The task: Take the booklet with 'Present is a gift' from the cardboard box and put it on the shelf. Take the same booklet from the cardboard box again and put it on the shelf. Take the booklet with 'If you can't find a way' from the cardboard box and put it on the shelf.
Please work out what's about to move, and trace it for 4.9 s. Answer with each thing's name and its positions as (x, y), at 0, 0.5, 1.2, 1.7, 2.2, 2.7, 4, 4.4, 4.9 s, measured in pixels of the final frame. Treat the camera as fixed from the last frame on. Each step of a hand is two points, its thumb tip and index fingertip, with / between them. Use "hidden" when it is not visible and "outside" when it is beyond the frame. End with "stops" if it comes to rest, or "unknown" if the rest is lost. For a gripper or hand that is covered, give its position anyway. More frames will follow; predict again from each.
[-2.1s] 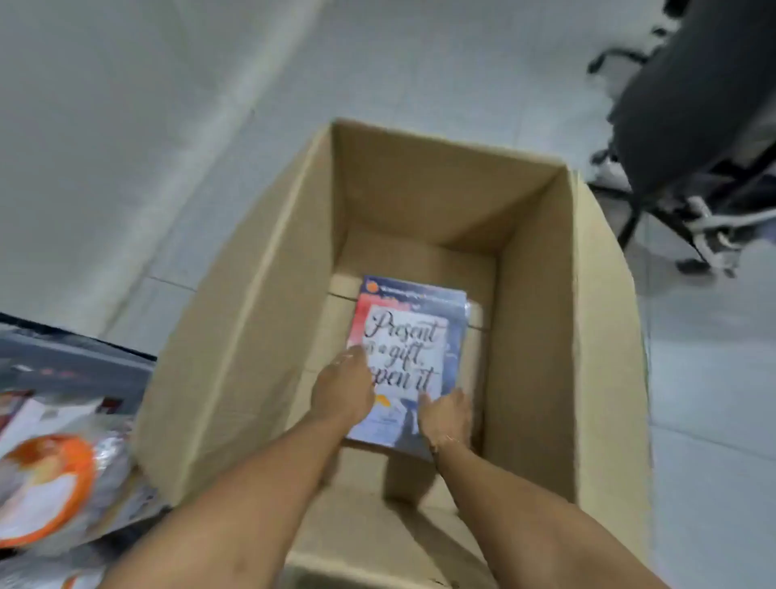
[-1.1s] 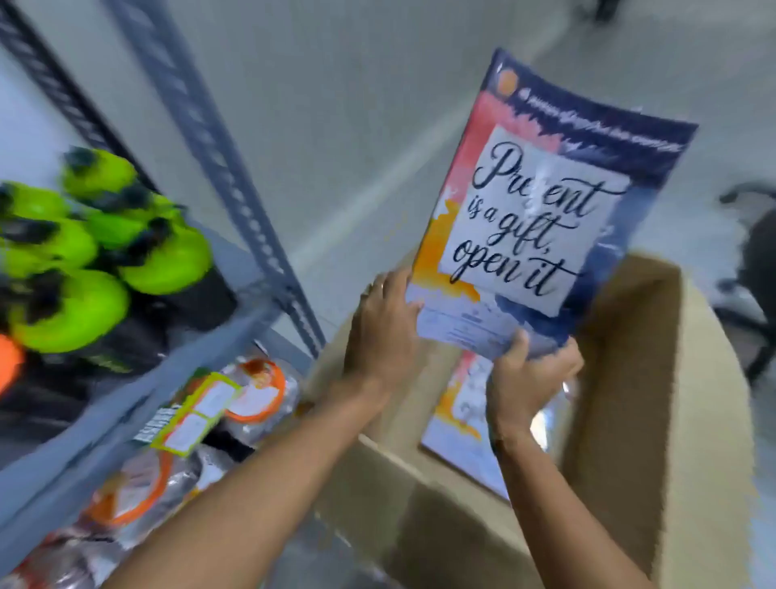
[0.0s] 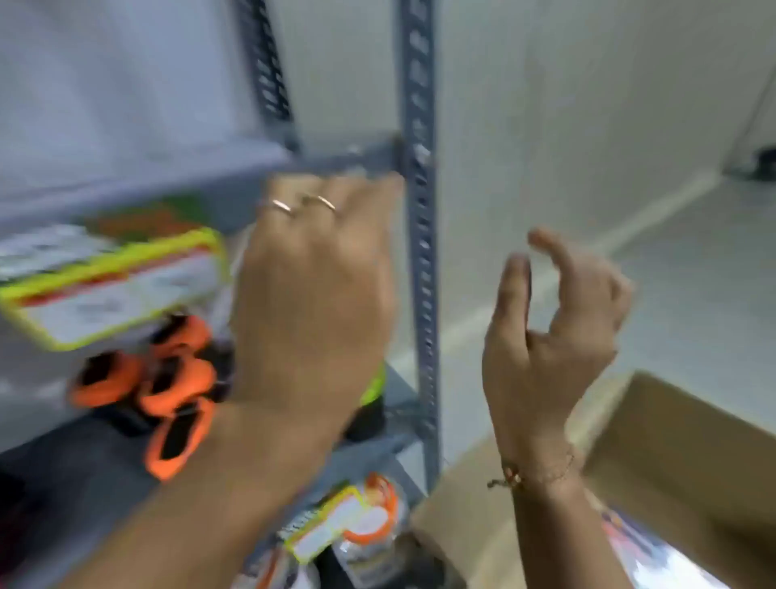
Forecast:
'Present is a gift' booklet: (655, 561) outside (709, 445) outside outside stops
left hand: (397, 254)/(410, 225) outside (565, 465)/(570, 436) outside (101, 139)/(84, 90) outside (30, 304)/outside outside (479, 380)/(497, 369)
right hand: (520, 281)/(525, 266) outside (740, 545)/outside outside (392, 140)/(397, 91) outside (522, 180)/(570, 127) (178, 16)/(183, 32) (607, 353)/(603, 336)

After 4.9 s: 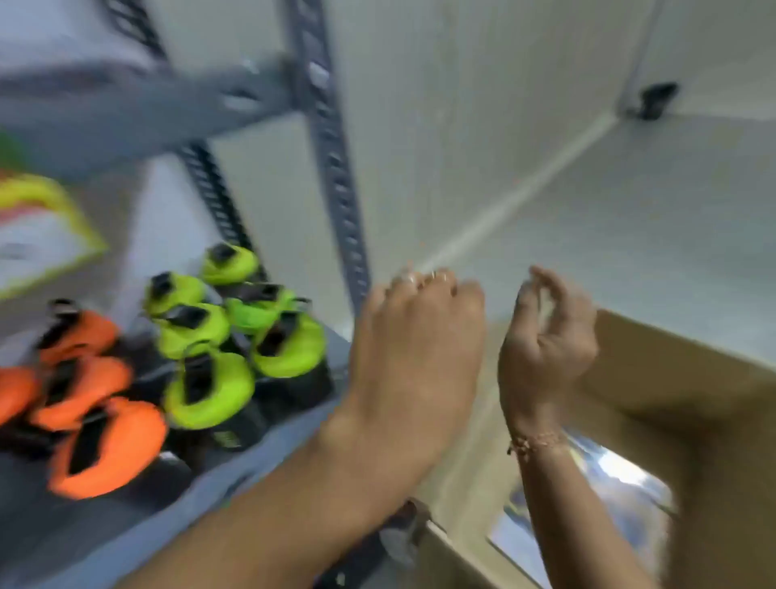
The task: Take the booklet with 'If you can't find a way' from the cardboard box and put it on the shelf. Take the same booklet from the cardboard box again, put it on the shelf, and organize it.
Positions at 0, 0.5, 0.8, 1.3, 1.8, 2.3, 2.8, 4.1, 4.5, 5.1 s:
'If you can't find a way' booklet: (606, 510) (577, 505) (571, 503) (608, 477) hidden hidden hidden hidden hidden hidden
left hand: (419, 326)/(435, 312) (516, 536)/(505, 506) (509, 525)/(493, 502) (520, 467)/(515, 454) (31, 159)/(38, 177) outside outside outside outside outside
right hand: (534, 280)/(529, 264) (584, 580)/(624, 587) (592, 570)/(618, 585) (619, 531)/(640, 540) (457, 189)/(544, 137) outside outside/(36, 74) outside outside outside

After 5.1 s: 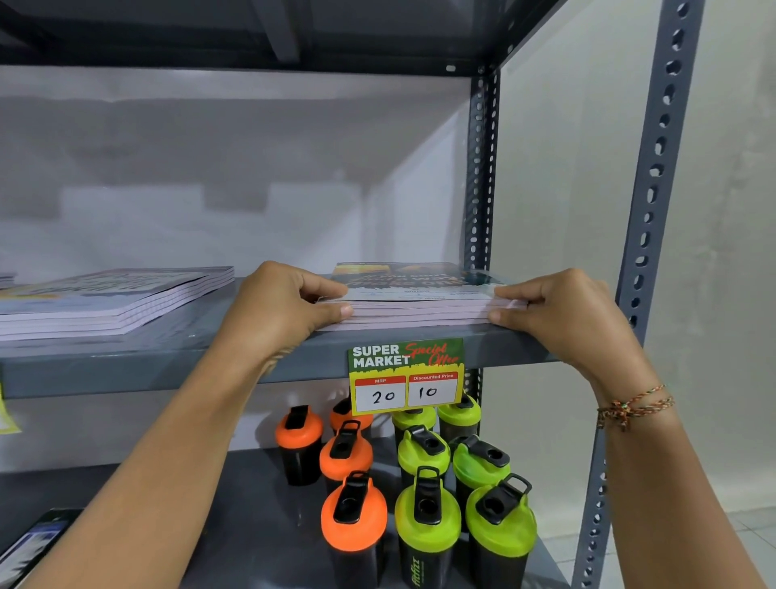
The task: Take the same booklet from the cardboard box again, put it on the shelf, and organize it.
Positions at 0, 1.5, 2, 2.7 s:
left hand: (353, 308)/(341, 289) (341, 315)/(333, 287) (336, 306)/(334, 291) (377, 312)/(380, 279)
right hand: (489, 303)/(497, 281) (483, 302)/(489, 279) (487, 296)/(490, 283) (441, 306)/(436, 281)

